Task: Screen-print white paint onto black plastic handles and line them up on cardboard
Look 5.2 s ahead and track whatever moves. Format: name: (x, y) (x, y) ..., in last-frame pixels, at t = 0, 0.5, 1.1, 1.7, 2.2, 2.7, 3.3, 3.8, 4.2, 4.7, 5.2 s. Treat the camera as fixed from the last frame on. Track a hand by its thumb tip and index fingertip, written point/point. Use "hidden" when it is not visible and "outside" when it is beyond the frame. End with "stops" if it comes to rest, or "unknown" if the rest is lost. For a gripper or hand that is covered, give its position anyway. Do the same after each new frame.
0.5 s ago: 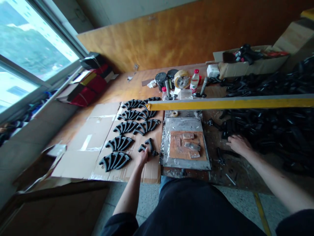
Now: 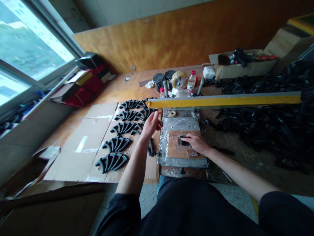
hinged screen-printing frame with yellow edge: (206, 101) (191, 141) (190, 140) (191, 140) (207, 101) (206, 102) (206, 102) (193, 140) (191, 140) (190, 140) (200, 131)
paint-covered squeegee: (182, 94) (182, 94) (186, 147) (182, 121) (182, 94) (182, 94) (182, 94) (182, 94) (183, 133) (185, 146) (184, 96)
black plastic handle: (185, 141) hidden hidden hidden (185, 140) (146, 146) (144, 149) stops
left hand: (156, 115)/(161, 120) (167, 142)/(167, 137) (169, 145)/(168, 142) (168, 143)/(166, 137) (155, 110)/(164, 109) (155, 143)/(157, 148) (151, 119)/(155, 125) (165, 138)/(167, 136) (169, 145)/(167, 140) (169, 145)/(167, 141) (155, 124)/(165, 126)
right hand: (188, 141)/(182, 140) (210, 124)/(210, 124) (192, 145)/(187, 148) (183, 126)/(178, 116) (195, 134)/(198, 135) (211, 147)/(206, 143) (189, 141)/(182, 139) (211, 121)/(208, 118) (185, 136)/(184, 136) (191, 145)/(184, 145) (209, 103)/(206, 102)

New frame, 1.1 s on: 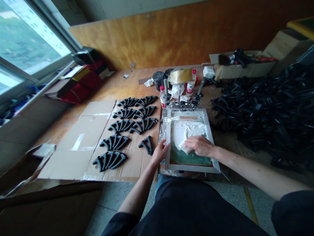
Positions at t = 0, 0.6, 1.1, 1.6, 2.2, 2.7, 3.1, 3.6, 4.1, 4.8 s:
hinged screen-printing frame with yellow edge: (189, 140) (191, 140) (208, 100) (206, 101) (206, 101) (193, 140) (190, 139) (189, 139) (201, 131) (207, 102)
paint-covered squeegee: (186, 146) (182, 120) (183, 93) (183, 93) (183, 93) (183, 93) (183, 132) (185, 145) (186, 95) (186, 95)
black plastic handle: hidden hidden (184, 139) (147, 144) stops
black plastic handle: hidden hidden hidden hidden (185, 140) hidden hidden hidden hidden (172, 146)
left hand: (169, 144)/(167, 141) (168, 142)/(165, 136) (156, 108)/(165, 108) (154, 141)/(156, 147) (151, 118)/(155, 124) (165, 137)/(167, 135) (169, 144)/(166, 139) (168, 144)/(166, 139) (155, 122)/(165, 124) (169, 147)/(172, 151)
right hand: (191, 145)/(186, 147) (182, 125)/(178, 115) (195, 134)/(197, 134) (210, 147)/(205, 143) (189, 140)/(182, 138) (210, 120)/(208, 117) (185, 135)/(183, 135) (190, 144)/(183, 144) (209, 102)/(207, 102) (191, 137)/(191, 139)

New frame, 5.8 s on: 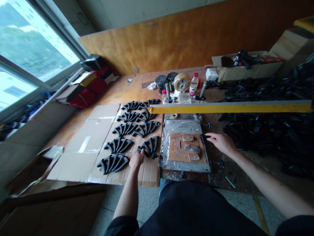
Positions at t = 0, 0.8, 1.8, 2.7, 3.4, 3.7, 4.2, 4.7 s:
hinged screen-printing frame with yellow edge: (210, 108) (210, 108) (210, 120) (192, 143) (198, 141) (211, 105) (200, 109) (200, 109)
paint-covered squeegee: (184, 98) (184, 98) (184, 98) (191, 149) (183, 99) stops
black plastic handle: (152, 144) (152, 144) (152, 144) (152, 144) (152, 144) (152, 144) (152, 144) (149, 138)
black plastic handle: (147, 147) (147, 147) (147, 147) (147, 147) (147, 147) (147, 147) (147, 147) (141, 139)
black plastic handle: (206, 140) (213, 138) (187, 144) hidden hidden (189, 143) (161, 155) (135, 151)
left hand: (144, 148)/(144, 153) (157, 136)/(158, 141) (156, 114)/(166, 120) (171, 150)/(168, 143) (161, 134)/(167, 135) (155, 110)/(166, 112) (156, 150)/(161, 154) unknown
right hand: (208, 139)/(205, 137) (215, 141)/(208, 140) (192, 144)/(188, 140) (193, 148)/(190, 151) (204, 108)/(203, 103) (200, 134)/(203, 136) (162, 156)/(164, 154) (143, 156)/(150, 149)

